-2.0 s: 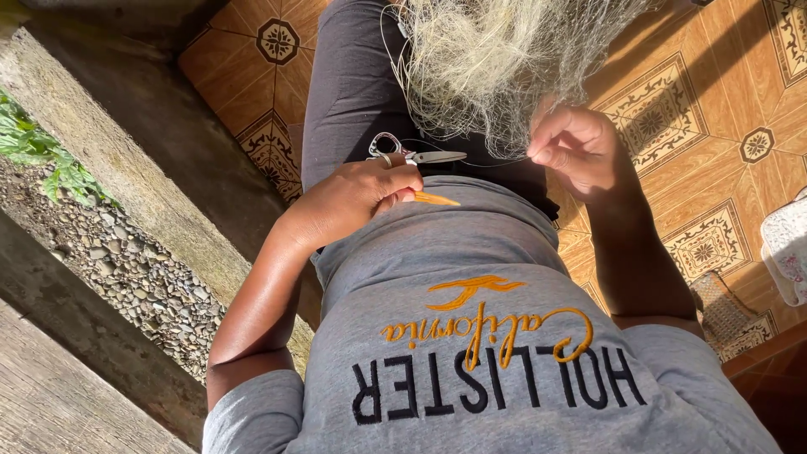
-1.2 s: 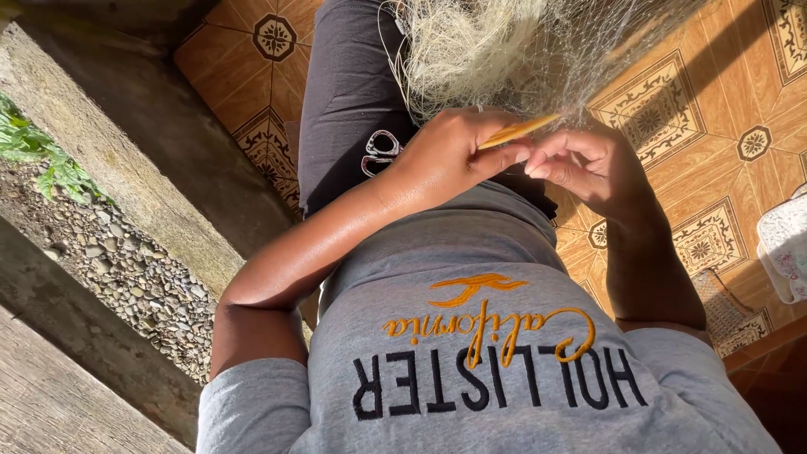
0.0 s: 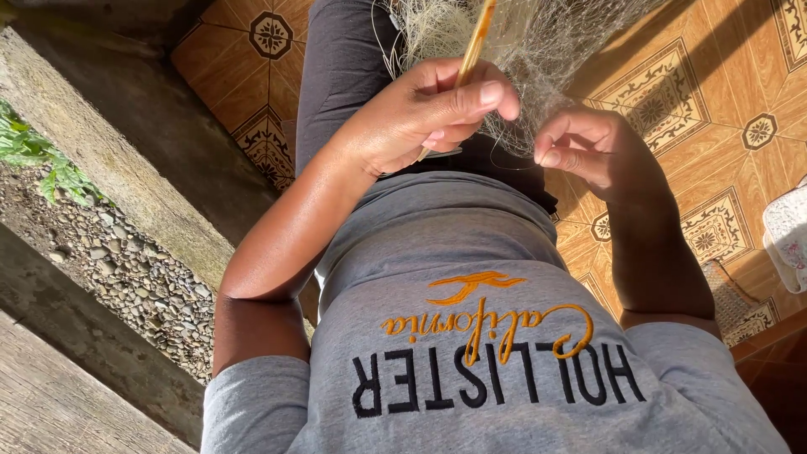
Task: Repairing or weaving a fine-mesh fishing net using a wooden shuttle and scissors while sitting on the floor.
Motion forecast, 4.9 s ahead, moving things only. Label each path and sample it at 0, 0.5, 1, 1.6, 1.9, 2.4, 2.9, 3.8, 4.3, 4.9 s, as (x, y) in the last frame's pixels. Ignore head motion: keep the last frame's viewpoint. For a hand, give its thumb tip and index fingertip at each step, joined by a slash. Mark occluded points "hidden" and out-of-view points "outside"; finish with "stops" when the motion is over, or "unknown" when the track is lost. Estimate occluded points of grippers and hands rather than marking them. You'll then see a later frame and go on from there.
yellow wooden netting shuttle: (467, 69) (428, 137) (471, 176) (441, 201) (423, 188) (406, 181) (474, 188) (478, 175) (488, 172) (506, 177)
left hand: (492, 93)/(507, 113) (457, 162)/(438, 127) (506, 179)/(509, 163) (462, 192)/(465, 192) (442, 177)/(449, 181) (427, 181)/(427, 169) (486, 192)/(487, 179) (495, 182)/(495, 167) (499, 180)/(497, 163) (519, 196)/(532, 162)
right hand: (541, 160)/(543, 160) (539, 149)/(535, 152) (528, 156)/(529, 161) (536, 159)/(530, 162) (536, 160)/(529, 160) (536, 154)/(528, 155) (555, 169)/(556, 166) (553, 176)/(555, 172) (543, 176)/(547, 178) (526, 190)/(527, 186)

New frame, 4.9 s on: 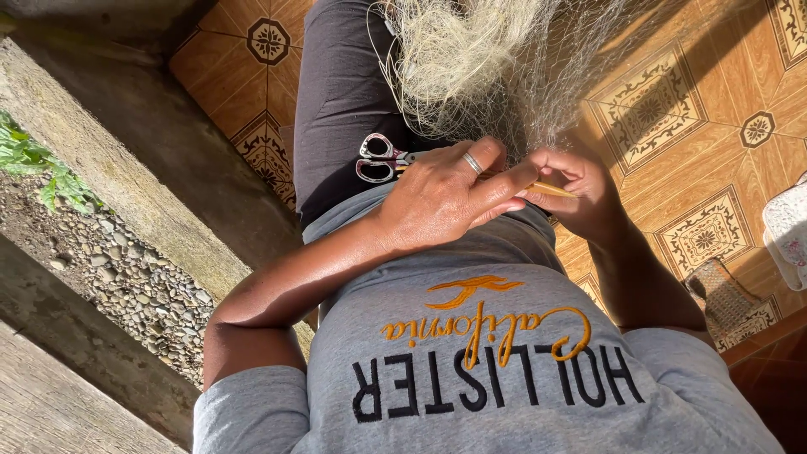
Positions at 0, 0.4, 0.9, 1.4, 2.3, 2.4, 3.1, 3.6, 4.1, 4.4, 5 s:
yellow wooden netting shuttle: (502, 179) (511, 167) (444, 78) (438, 106) (433, 148) (439, 155) (549, 216) (429, 197) (459, 241) (433, 221) (457, 223)
pale fine-mesh fishing net: (494, 66) (495, 56) (519, 50) (504, 51) (494, 60) (495, 60) (492, 57) (489, 58) (488, 58) (492, 62) (493, 64)
left hand: (515, 197)/(527, 164) (533, 184)/(539, 167) (451, 87)/(436, 59) (472, 131)/(497, 123) (472, 167)/(476, 152) (466, 179)/(487, 164) (530, 244)/(547, 262) (488, 200)/(459, 108) (518, 278)/(487, 272) (489, 204)/(514, 158) (501, 228)/(526, 188)
right hand: (523, 192)/(524, 187) (511, 178)/(499, 166) (526, 143)/(523, 146) (535, 148)/(530, 149) (523, 142)/(520, 143) (520, 143)/(519, 146) (537, 115)/(528, 115) (555, 106)/(556, 101) (543, 137)/(538, 142) (536, 147)/(530, 145) (517, 172)/(520, 164)

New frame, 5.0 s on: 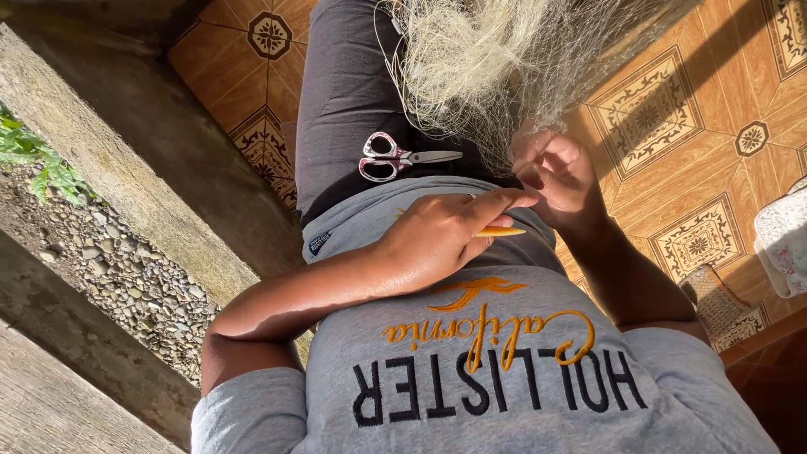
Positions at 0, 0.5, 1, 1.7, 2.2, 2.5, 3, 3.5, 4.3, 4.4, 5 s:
yellow wooden netting shuttle: (460, 224) (451, 222) (452, 222) (426, 219) (430, 193) stops
left hand: (505, 230)/(531, 191) (483, 222)/(504, 212) (490, 218)/(492, 222) (487, 227)/(501, 180) (480, 183)/(477, 169) (474, 184)/(475, 173) (479, 186)/(479, 171) (476, 179)/(477, 169) (471, 180)/(474, 171) (465, 179)/(475, 174) (475, 174)/(472, 173)
right hand: (520, 174)/(523, 166) (516, 191)/(515, 181) (513, 203)/(506, 201) (524, 179)/(518, 177) (523, 183)/(518, 179) (519, 183)/(518, 179) (519, 177)/(516, 177) (517, 187)/(516, 183) stops

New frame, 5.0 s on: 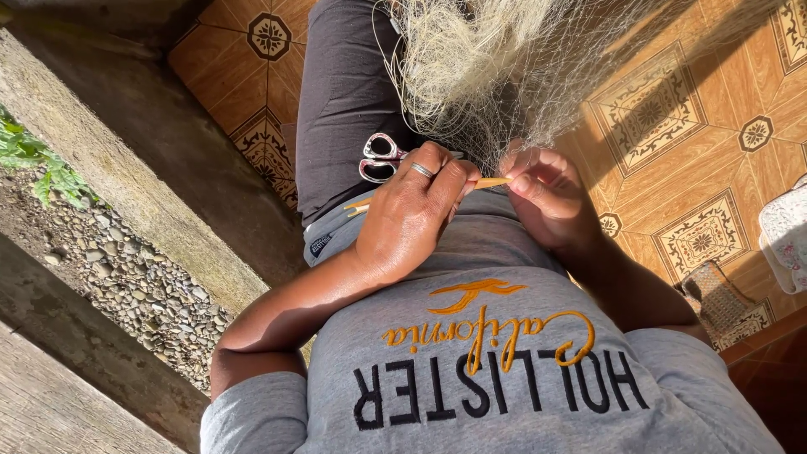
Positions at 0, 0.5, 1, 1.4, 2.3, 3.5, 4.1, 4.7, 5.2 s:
yellow wooden netting shuttle: (426, 194) (434, 196) (427, 194) (428, 195) (455, 191) (407, 183) (411, 209) (410, 224) (407, 224)
left hand: (472, 177)/(469, 175) (475, 181)/(476, 178) (475, 180)/(471, 178) (476, 179)/(472, 177) (486, 188)/(496, 172) (475, 189)/(457, 124) (463, 212)/(466, 205) (461, 233)/(479, 220) (448, 239)/(479, 226)
right hand: (517, 187)/(515, 182) (520, 192)/(516, 179) (518, 187)/(515, 182) (517, 188)/(516, 182) (512, 192)/(511, 182) (523, 161)/(522, 158) (527, 165)/(520, 162) (527, 172)/(520, 166) (519, 172)/(509, 166)

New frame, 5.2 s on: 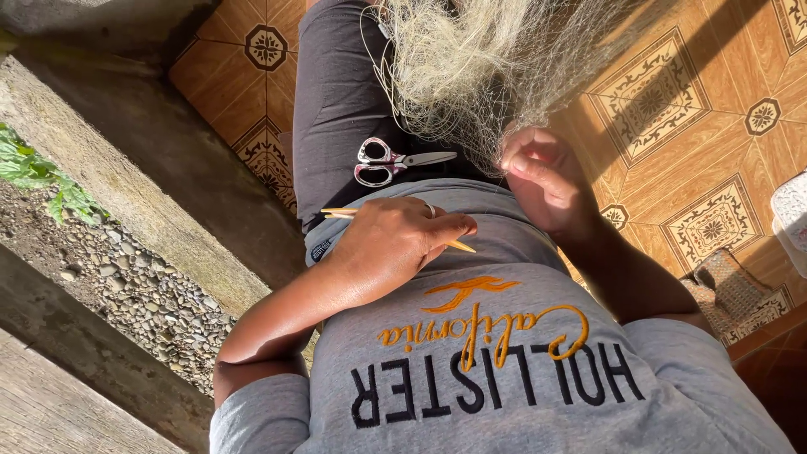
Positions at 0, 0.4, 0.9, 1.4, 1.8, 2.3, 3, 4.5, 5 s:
yellow wooden netting shuttle: (401, 224) (432, 237) (448, 241) (428, 245) (423, 250) (419, 250) (366, 197) (413, 180) (424, 184)
left hand: (443, 238)/(473, 223) (485, 250)/(514, 238) (491, 242)/(532, 220) (476, 250)/(506, 243) (469, 259)/(499, 252) (467, 262)/(491, 251) (408, 197)/(428, 199) (440, 184)/(452, 159) (455, 185)/(451, 178)
right hand: (513, 169)/(503, 163) (493, 186)/(495, 174) (482, 206)/(480, 178) (479, 192)/(490, 150) (481, 197)/(469, 189) (474, 184)/(470, 175) (490, 190)/(483, 186) (495, 175)/(494, 173) (496, 177)/(495, 182)

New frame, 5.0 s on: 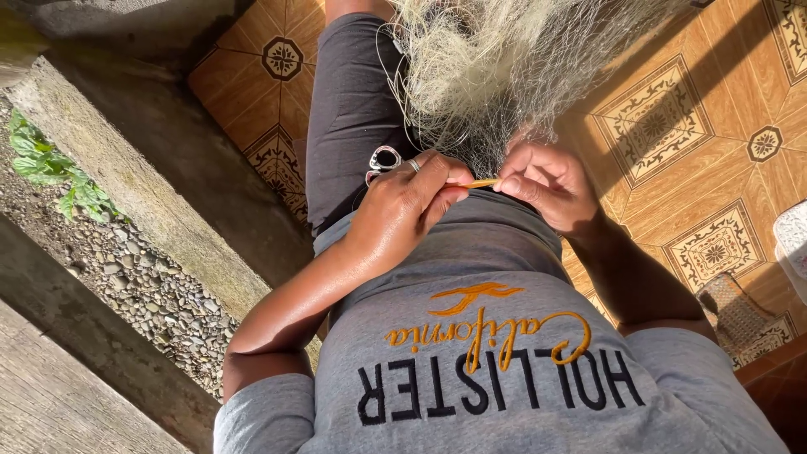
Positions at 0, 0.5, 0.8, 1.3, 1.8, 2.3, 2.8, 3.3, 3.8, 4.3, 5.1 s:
yellow wooden netting shuttle: (435, 188) (436, 187) (437, 189) (444, 190) (463, 186) (524, 224) (482, 249) (447, 198) (452, 191) (452, 196) (441, 213)
left hand: (465, 189)/(461, 183) (467, 189)/(465, 180) (468, 191)/(467, 182) (473, 192)/(474, 183) (501, 195)/(503, 173) (562, 297)/(552, 294) (491, 281)/(501, 285) (489, 205)/(488, 180) (485, 179)/(484, 150) (488, 185)/(485, 159) (471, 199)/(472, 159)
right hand: (505, 184)/(504, 188) (510, 185)/(507, 188) (509, 186)/(505, 189) (506, 187)/(499, 185) (497, 192)/(497, 184) (495, 169)/(497, 170) (501, 163)/(494, 162) (503, 168)/(500, 171) (506, 166)/(502, 166) (498, 173)/(495, 171) (505, 163)/(502, 157)

